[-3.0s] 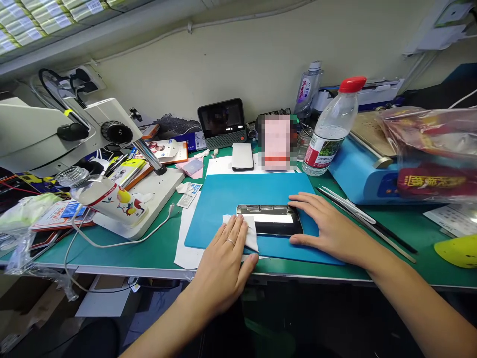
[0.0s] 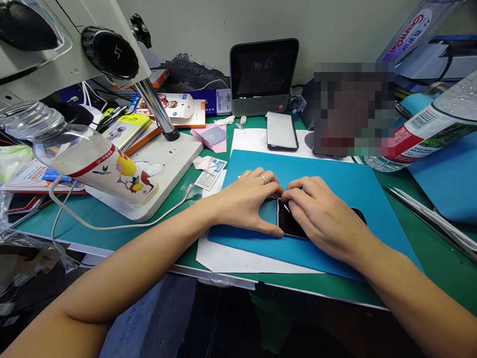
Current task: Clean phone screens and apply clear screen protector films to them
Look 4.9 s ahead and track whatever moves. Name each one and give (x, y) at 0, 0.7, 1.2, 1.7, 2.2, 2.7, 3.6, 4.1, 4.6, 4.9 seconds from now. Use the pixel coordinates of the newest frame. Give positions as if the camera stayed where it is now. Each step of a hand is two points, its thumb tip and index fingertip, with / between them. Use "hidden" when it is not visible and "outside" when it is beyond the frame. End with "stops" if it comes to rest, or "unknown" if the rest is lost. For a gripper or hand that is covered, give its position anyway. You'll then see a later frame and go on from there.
clear screen protector with black rim: (298, 223) (299, 224) (318, 226) (317, 227) (321, 228) (325, 228) (323, 227) (324, 227) (331, 229) (332, 230)
left hand: (283, 238)/(281, 202) (285, 239)/(284, 203) (291, 241)/(292, 206) (284, 237)/(295, 209) (285, 237)/(296, 208) (286, 240)/(299, 209) (286, 239)/(297, 208) (286, 239)/(299, 205) (286, 240)/(296, 210) (289, 241)/(297, 210)
right hand: (290, 203)/(279, 202) (287, 202)/(280, 203) (277, 210)/(283, 205) (277, 218)/(286, 204) (282, 215)/(288, 206) (282, 220)/(291, 207) (283, 219)/(289, 211) (281, 217)/(287, 207) (281, 216)/(287, 203) (284, 217)/(289, 206)

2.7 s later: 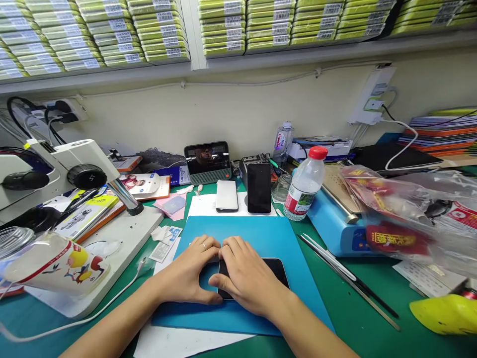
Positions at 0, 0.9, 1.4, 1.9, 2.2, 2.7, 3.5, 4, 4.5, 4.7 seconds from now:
clear screen protector with black rim: (253, 278) (252, 278) (252, 278) (253, 279) (252, 280) (253, 281) (252, 277) (255, 276) (288, 262) (285, 273)
left hand: (219, 300)/(226, 265) (219, 298)/(226, 264) (219, 298)/(227, 262) (219, 300)/(225, 266) (221, 300)/(225, 266) (225, 310)/(224, 266) (222, 308)/(229, 264) (222, 306)/(227, 265) (234, 314)/(237, 250) (254, 333)/(251, 253)
right hand: (206, 280)/(220, 265) (210, 279)/(219, 268) (209, 277)/(218, 264) (206, 277)/(218, 261) (206, 277)/(219, 264) (206, 315)/(222, 269) (218, 313)/(218, 271) (229, 297)/(218, 273) (329, 273)/(315, 218) (328, 283)/(313, 231)

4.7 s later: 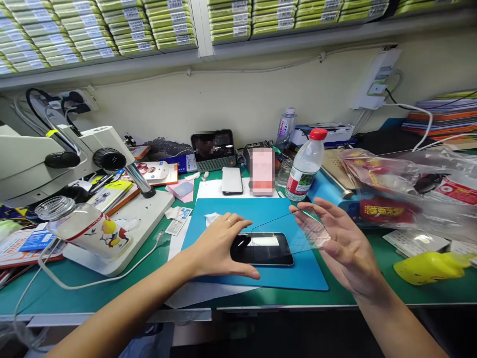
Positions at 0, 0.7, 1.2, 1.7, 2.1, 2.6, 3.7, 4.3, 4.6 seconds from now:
white cleaning wipe: (212, 219) (212, 219) (218, 224) (214, 224) (215, 233) (217, 236) (216, 262) (224, 249) (228, 243)
clear screen protector with black rim: (287, 235) (259, 214) stops
left hand: (260, 281)/(256, 224) (240, 227)/(239, 207) (223, 214)/(221, 211) (226, 217)/(223, 222) (227, 225)/(229, 215) (227, 223)/(228, 215) (218, 216)/(224, 218) (221, 228)/(232, 224) (219, 254)/(235, 228)
right hand: (322, 235)/(312, 200) (279, 221)/(277, 198) (277, 221)/(274, 202) (265, 241)/(256, 231) (229, 254)/(229, 229) (246, 239)/(237, 235) (208, 304)/(221, 256) (216, 286)/(230, 246) (209, 277)/(226, 237)

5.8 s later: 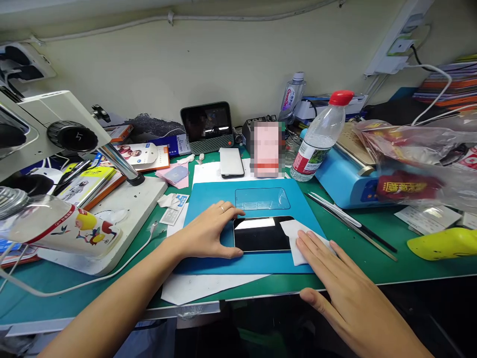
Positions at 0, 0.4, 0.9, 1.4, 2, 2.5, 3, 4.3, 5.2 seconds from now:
white cleaning wipe: (300, 241) (290, 246) (262, 231) (252, 230) (241, 227) (250, 244) (287, 235) (273, 242) (286, 223)
left hand: (242, 254)/(247, 217) (243, 254)/(248, 215) (243, 253)/(247, 217) (243, 254)/(247, 216) (228, 207)/(237, 206) (233, 214)/(239, 216) (236, 220)/(241, 219) stops
right hand: (297, 290)/(297, 239) (273, 299)/(280, 243) (250, 267)/(250, 230) (235, 279)/(239, 231) (211, 276)/(229, 225) (225, 314)/(236, 250) (271, 284)/(280, 232) (254, 302)/(261, 244) (269, 257)/(279, 219)

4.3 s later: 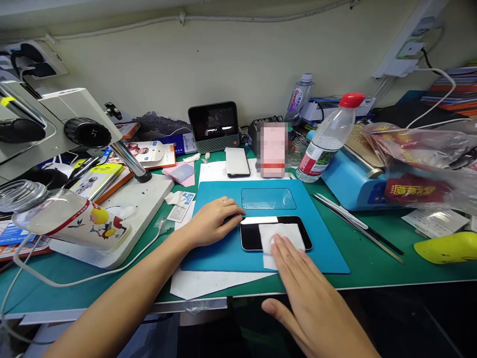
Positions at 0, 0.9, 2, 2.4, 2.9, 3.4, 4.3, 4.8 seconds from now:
white cleaning wipe: (280, 242) (293, 223) (258, 241) (296, 236) (254, 219) (249, 235) (273, 217) (248, 232)
left hand: (243, 217)/(248, 218) (242, 218)/(248, 217) (238, 211)/(243, 213) (240, 215)/(245, 217) (237, 211)/(245, 209) (237, 212)/(245, 210) (238, 209)/(246, 205) (232, 213)/(243, 213)
right hand: (261, 299)/(269, 243) (276, 256)/(285, 219) (237, 301)/(246, 245) (285, 281)/(290, 232) (226, 258)/(243, 217) (221, 292)/(234, 237) (244, 249)/(262, 212) (219, 286)/(234, 234)

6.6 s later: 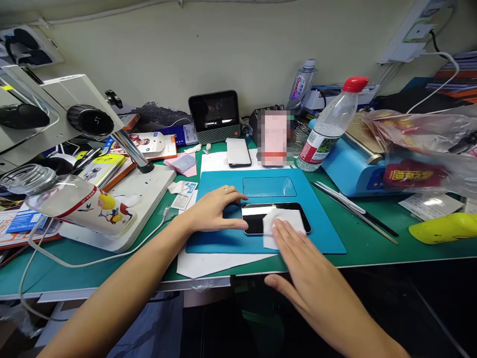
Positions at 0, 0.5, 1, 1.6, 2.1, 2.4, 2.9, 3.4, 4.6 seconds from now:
white cleaning wipe: (282, 226) (294, 209) (249, 208) (297, 221) (255, 205) (252, 216) (298, 212) (254, 203) (287, 202)
left hand: (251, 228)/(251, 201) (246, 203)/(251, 200) (238, 194)/(246, 195) (250, 222)/(252, 200) (246, 208)/(252, 190) (250, 210)/(249, 205) (254, 223)/(249, 207) (242, 195)/(244, 198) (245, 201)/(244, 204)
right hand: (265, 278)/(270, 227) (278, 245)/(284, 206) (220, 252)/(235, 209) (284, 263)/(290, 219) (226, 244)/(242, 204) (225, 259)/(239, 219) (285, 245)/(292, 209) (224, 238)/(240, 203) (261, 236)/(275, 201)

